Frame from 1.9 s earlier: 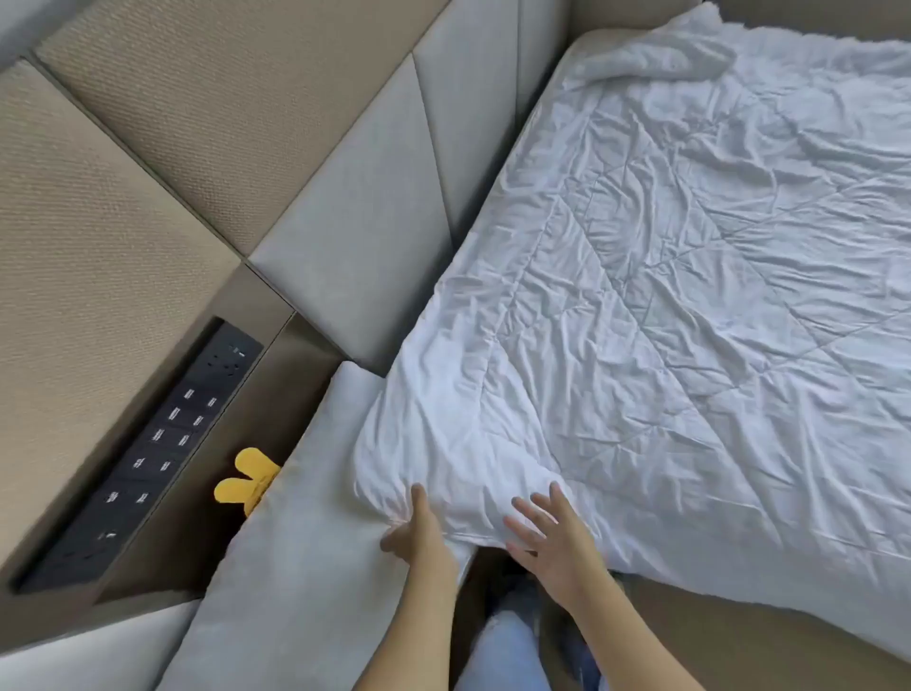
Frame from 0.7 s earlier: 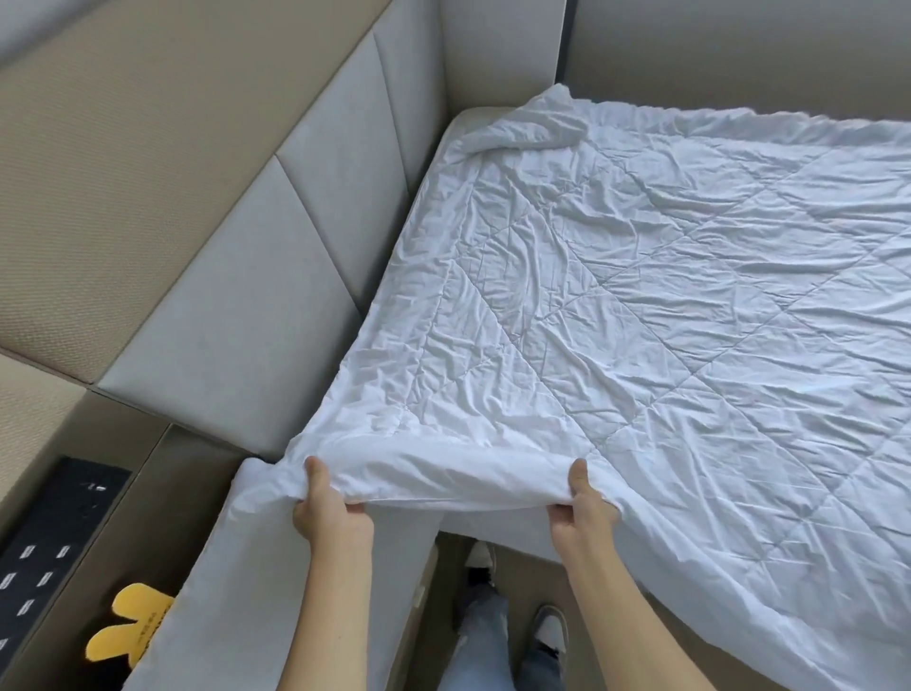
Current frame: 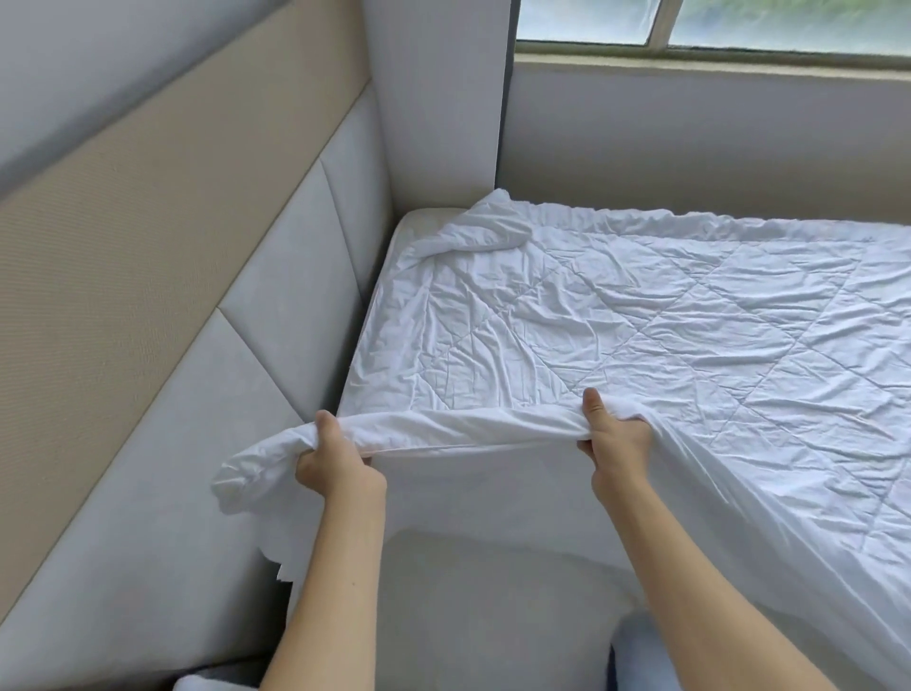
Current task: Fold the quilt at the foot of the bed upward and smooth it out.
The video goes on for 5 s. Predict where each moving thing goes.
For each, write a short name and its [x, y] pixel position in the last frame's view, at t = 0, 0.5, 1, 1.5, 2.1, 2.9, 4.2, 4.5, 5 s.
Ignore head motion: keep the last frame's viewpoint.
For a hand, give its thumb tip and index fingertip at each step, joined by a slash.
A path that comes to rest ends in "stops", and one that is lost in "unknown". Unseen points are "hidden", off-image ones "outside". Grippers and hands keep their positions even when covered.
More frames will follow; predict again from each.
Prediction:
white quilt: [655, 356] [559, 281] [507, 288] [506, 315] [656, 369] [656, 369] [656, 369] outside outside
left hand: [329, 412]/[329, 423] [369, 290]/[373, 309] [400, 281]/[398, 292] [444, 339]/[421, 321] [470, 294]/[444, 265] [748, 430]/[687, 346] outside outside outside
right hand: [586, 387]/[589, 407] [547, 278]/[558, 295] [497, 275]/[498, 291] [474, 325]/[482, 307] [502, 294]/[518, 272] [794, 452]/[850, 402] outside outside outside

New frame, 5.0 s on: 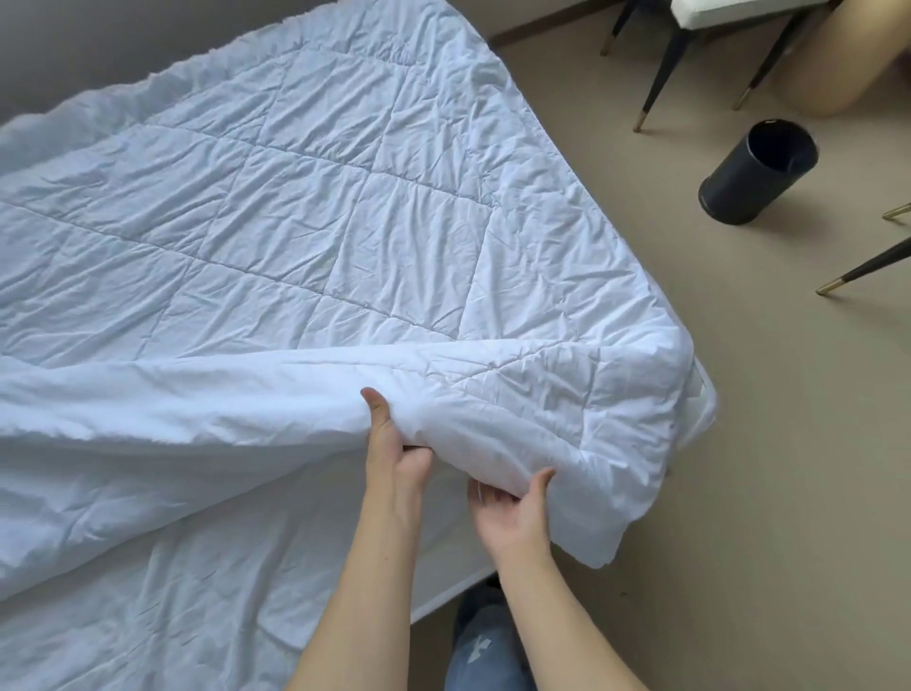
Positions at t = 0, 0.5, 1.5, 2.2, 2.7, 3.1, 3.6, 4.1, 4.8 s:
white quilt: [327, 299] [299, 267] [304, 247] [258, 276] stops
left hand: [373, 383]/[422, 379] [262, 259]/[294, 285] [361, 211]/[322, 196] [344, 161]/[297, 138] [267, 123]/[129, 39] [350, 197]/[127, 54] outside outside outside
right hand: [545, 457]/[501, 450] [621, 205]/[596, 228] [424, 165]/[435, 134] [406, 132]/[418, 96] [343, 67]/outside [482, 125]/outside outside outside outside

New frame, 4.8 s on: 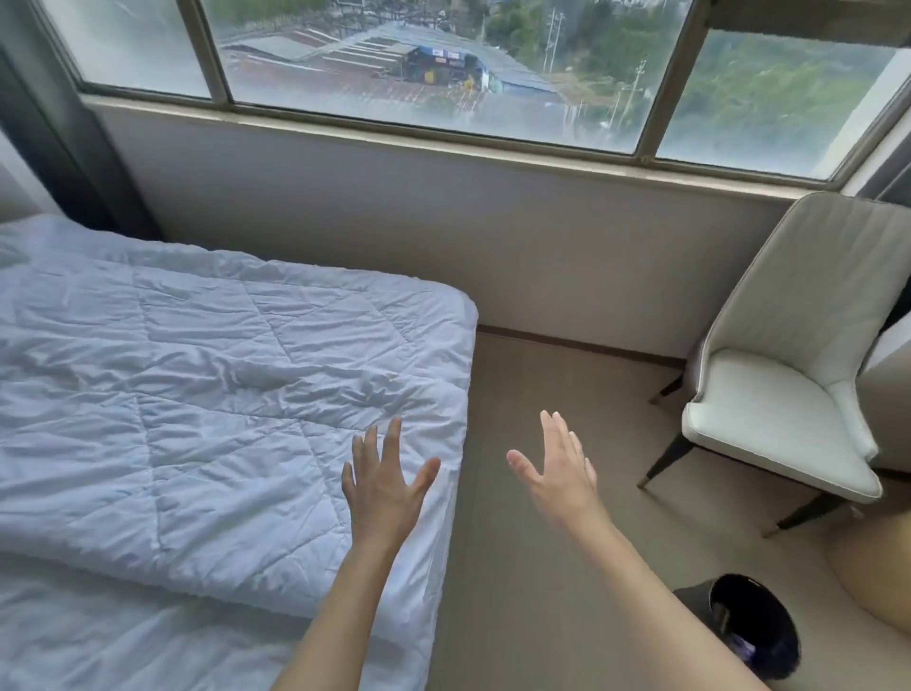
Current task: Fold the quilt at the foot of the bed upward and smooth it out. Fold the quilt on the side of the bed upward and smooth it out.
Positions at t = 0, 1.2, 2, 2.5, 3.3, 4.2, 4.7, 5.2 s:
white quilt: [214, 413] [268, 440] [260, 468] [195, 421] stops
left hand: [432, 455]/[394, 417] [360, 555]/[335, 537] [376, 605]/[355, 578] [386, 524]/[361, 499] [519, 206]/[497, 180] [408, 146]/[384, 145] [366, 171]/[342, 186] [359, 238]/[358, 258]
right hand: [513, 449]/[547, 411] [383, 535]/[392, 547] [384, 662]/[389, 642] [429, 508]/[455, 494] [552, 205]/[567, 183] [432, 140]/[428, 127] [364, 158]/[347, 153] [330, 203]/[326, 217]

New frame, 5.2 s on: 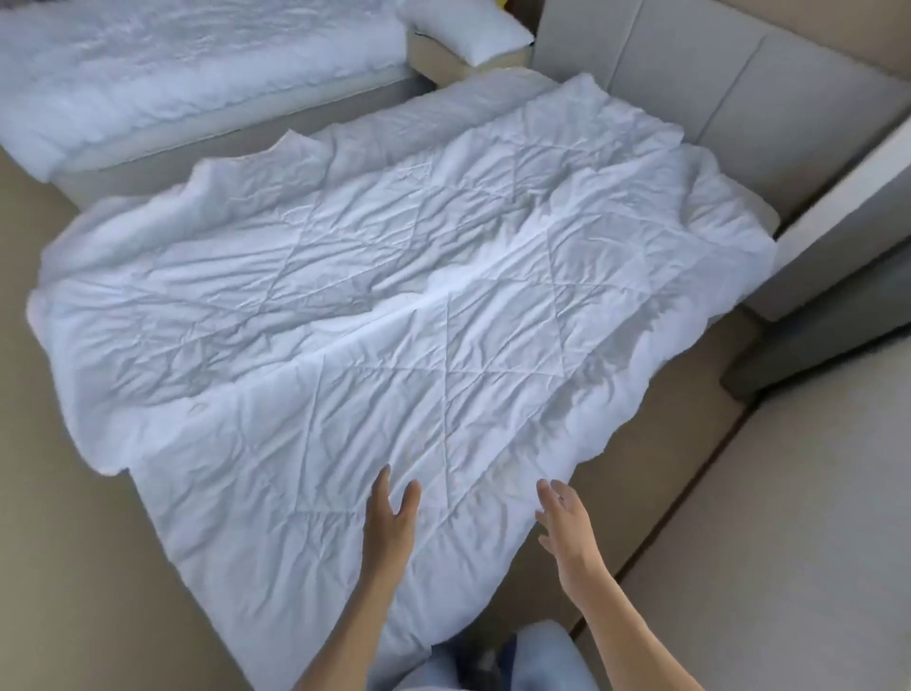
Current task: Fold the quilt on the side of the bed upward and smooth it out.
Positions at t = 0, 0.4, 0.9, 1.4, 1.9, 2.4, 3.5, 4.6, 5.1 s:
white quilt: [413, 313] [413, 313] [413, 313] [407, 396] [394, 364] [362, 331] [284, 282] [273, 278] [428, 243]
left hand: [412, 484]/[387, 466] [392, 583]/[402, 592] [431, 621]/[458, 625] [421, 587]/[443, 593] [389, 572]/[398, 567] [232, 615]/[251, 625] [26, 318]/[36, 326] [167, 298]/[133, 288] [172, 318]/[125, 303]
right hand: [536, 481]/[548, 483] [475, 506]/[474, 526] [469, 528]/[470, 554] [482, 527]/[483, 553] [440, 495]/[437, 510] [412, 444]/[411, 457] [207, 217]/[216, 221] [218, 275]/[219, 255] [230, 294]/[235, 262]

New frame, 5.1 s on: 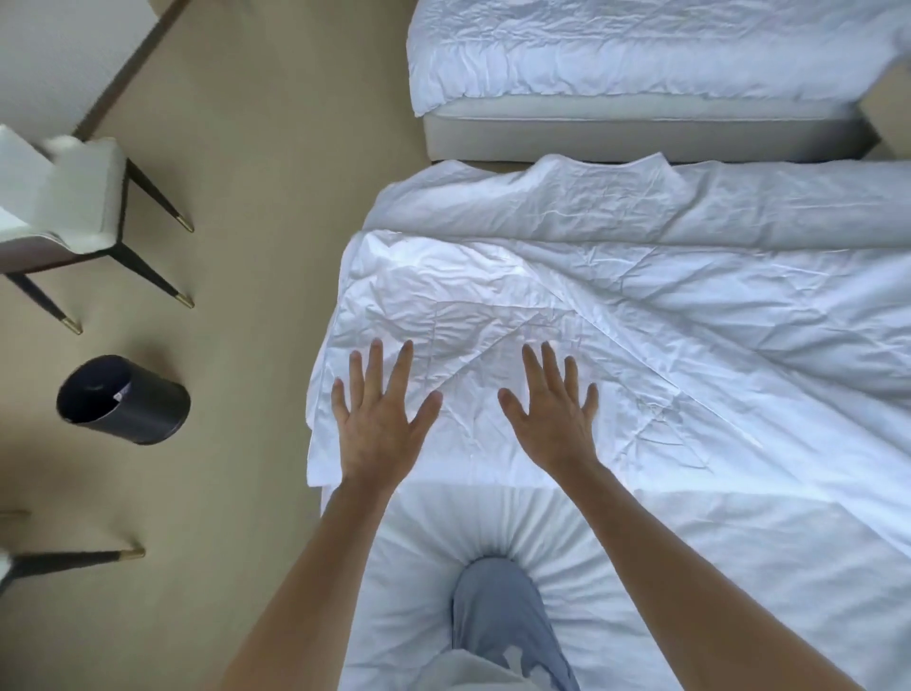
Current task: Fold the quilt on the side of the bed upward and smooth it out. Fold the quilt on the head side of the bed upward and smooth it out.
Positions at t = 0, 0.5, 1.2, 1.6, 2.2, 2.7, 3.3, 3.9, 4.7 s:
white quilt: [626, 370] [626, 370] [626, 370] [626, 370] [626, 370] outside outside outside outside
left hand: [436, 394]/[406, 347] [551, 618]/[514, 514] outside outside outside outside outside outside outside
right hand: [505, 388]/[531, 345] [676, 672]/[724, 596] outside outside outside outside outside outside outside

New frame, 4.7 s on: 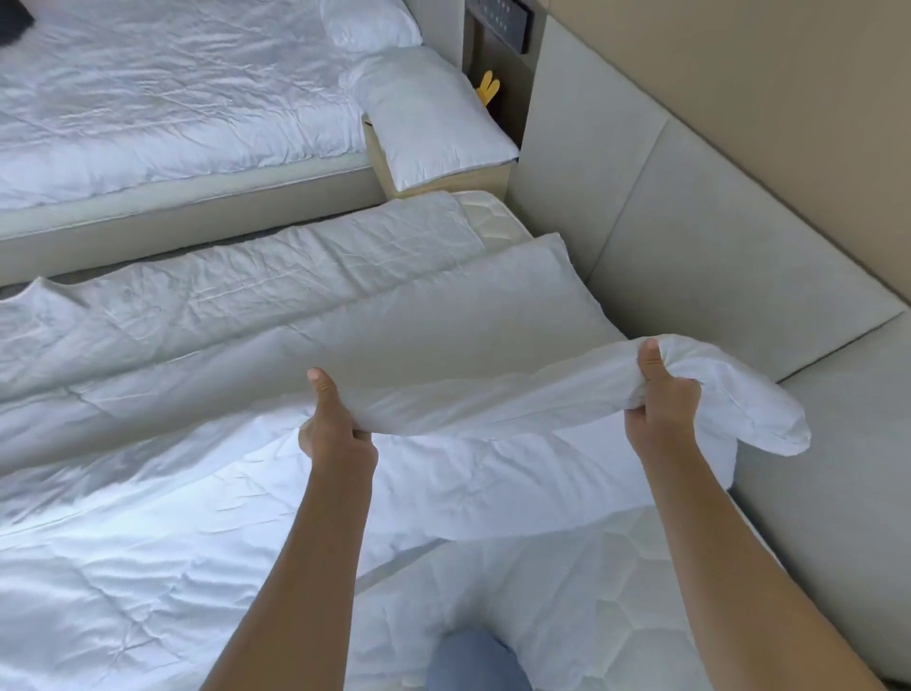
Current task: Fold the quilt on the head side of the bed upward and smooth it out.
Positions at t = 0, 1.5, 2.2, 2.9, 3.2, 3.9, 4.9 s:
white quilt: [342, 427] [267, 432] [231, 433] [198, 437] [212, 441] [393, 384] [470, 378]
left hand: [319, 360]/[340, 392] [226, 386]/[189, 370] [212, 362]/[205, 377] [154, 381]/[134, 373] [149, 386]/[123, 376] [287, 386]/[257, 377] [557, 411]/[555, 382]
right hand: [645, 337]/[645, 352] [378, 338]/[387, 314] [284, 375]/[278, 352] [288, 370]/[284, 348] [288, 370]/[284, 347] [442, 347]/[440, 326] [658, 403]/[655, 433]

